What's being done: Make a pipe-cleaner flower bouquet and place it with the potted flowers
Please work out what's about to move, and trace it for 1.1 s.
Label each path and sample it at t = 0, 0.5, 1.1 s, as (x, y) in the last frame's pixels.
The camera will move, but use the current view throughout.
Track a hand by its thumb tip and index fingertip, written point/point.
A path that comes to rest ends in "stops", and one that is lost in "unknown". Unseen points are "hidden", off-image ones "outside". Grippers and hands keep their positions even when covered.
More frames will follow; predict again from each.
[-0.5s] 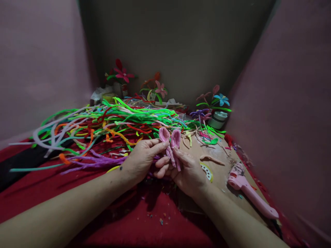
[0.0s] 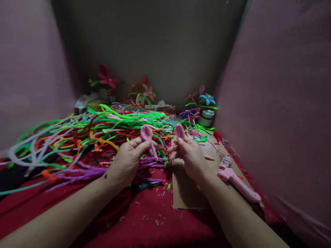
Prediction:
pink pipe-cleaner petal: (146, 134) (150, 135) (158, 138)
pink pipe-cleaner petal: (179, 132) (182, 149) (182, 149)
pink hot glue gun: (235, 180) (232, 177) (229, 173)
left hand: (154, 141)/(157, 145) (157, 143)/(158, 150) (161, 147)/(164, 151)
right hand: (178, 138)/(173, 142) (197, 145)/(196, 146) (233, 179)/(230, 163)

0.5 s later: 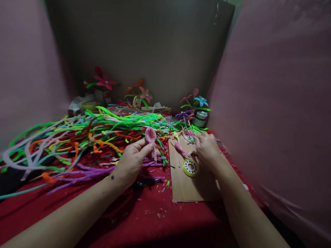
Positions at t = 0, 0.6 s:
pink pipe-cleaner petal: (151, 136) (158, 138)
right hand: (193, 144)/(191, 145) (225, 174)/(222, 159)

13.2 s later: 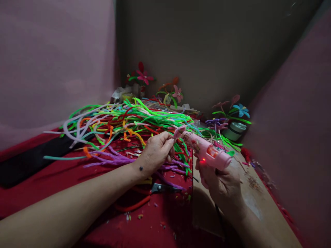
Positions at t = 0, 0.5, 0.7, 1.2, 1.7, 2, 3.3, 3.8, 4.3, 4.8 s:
pink pipe-cleaner petal: hidden hidden hidden hidden (211, 164) (211, 164) hidden (213, 144) (203, 132) (205, 135)
pink hot glue gun: (210, 153) (207, 153) (206, 153) (205, 154) (223, 153) (250, 177) (276, 208) stops
left hand: (175, 140)/(174, 148) (175, 140)/(175, 147) (175, 139)/(175, 146) (175, 140)/(175, 148) (176, 137)/(173, 144) (178, 137)/(175, 140) (180, 141)/(179, 141) (182, 142)/(182, 142) (183, 141)/(182, 143) (185, 142)/(183, 146)
right hand: (201, 160)/(194, 145) (199, 163)/(191, 154) (197, 162)/(190, 145) (196, 166)/(189, 156) (209, 163)/(204, 148) (246, 185)/(246, 170) unknown

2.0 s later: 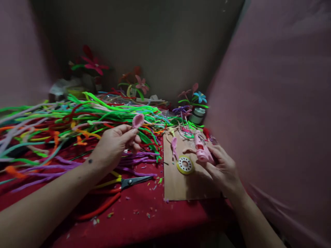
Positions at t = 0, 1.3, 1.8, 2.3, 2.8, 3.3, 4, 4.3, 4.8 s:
pink pipe-cleaner petal: (138, 121) (144, 124) (144, 125) (144, 124) (138, 123) (146, 127) (150, 131) (152, 135) (155, 136)
pink pipe-cleaner petal: (174, 145) hidden (174, 132) (161, 122) (164, 124) (164, 128) (159, 132) (158, 135) (160, 136)
pink hot glue gun: (203, 152) (221, 168) stops
left hand: (142, 131)/(140, 134) (144, 135)/(144, 135) (146, 135)/(146, 135) (145, 134)/(146, 136) (147, 134)/(148, 138) (151, 139)/(153, 139) (150, 142)/(151, 150) (148, 144)/(153, 145) (150, 146)/(155, 147)

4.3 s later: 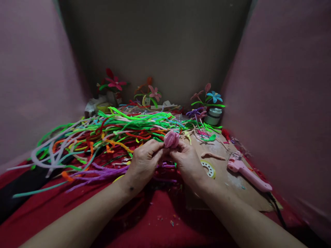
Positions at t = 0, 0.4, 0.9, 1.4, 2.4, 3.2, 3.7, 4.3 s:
pink pipe-cleaner petal: (169, 140) (171, 141) (170, 141) (168, 141) (168, 140) (167, 147) stops
pink pipe-cleaner petal: (174, 140) (176, 141) (175, 141) (172, 141) (171, 140) (169, 146) stops
left hand: (166, 149)/(170, 150) (167, 151)/(172, 151) (167, 152)/(171, 154) (163, 151)/(168, 154) (164, 152)/(165, 154) (166, 143)/(166, 142) (165, 141)/(164, 142) (165, 141)/(163, 142)
right hand: (165, 149)/(164, 144) (168, 149)/(165, 145) (169, 152)/(162, 146) (166, 153)/(160, 148) (167, 149)/(160, 147) (168, 153)/(160, 155) (170, 150)/(166, 159) (173, 153)/(166, 147)

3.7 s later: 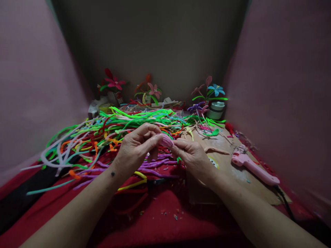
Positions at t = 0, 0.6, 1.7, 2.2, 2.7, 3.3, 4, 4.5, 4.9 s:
left hand: (164, 136)/(162, 137) (164, 137)/(162, 137) (166, 142)/(165, 139) (165, 139)/(165, 137) (161, 143)/(164, 141) (162, 139)/(162, 142) (163, 138)/(162, 138) (162, 135)/(164, 136) (168, 141)/(164, 139)
right hand: (169, 146)/(166, 155) (174, 149)/(166, 143) (174, 145)/(169, 149) (179, 144)/(171, 135) (178, 145)/(172, 142) (176, 148)/(172, 154) (168, 152)/(175, 165) (168, 148)/(173, 160) (167, 148)/(167, 161)

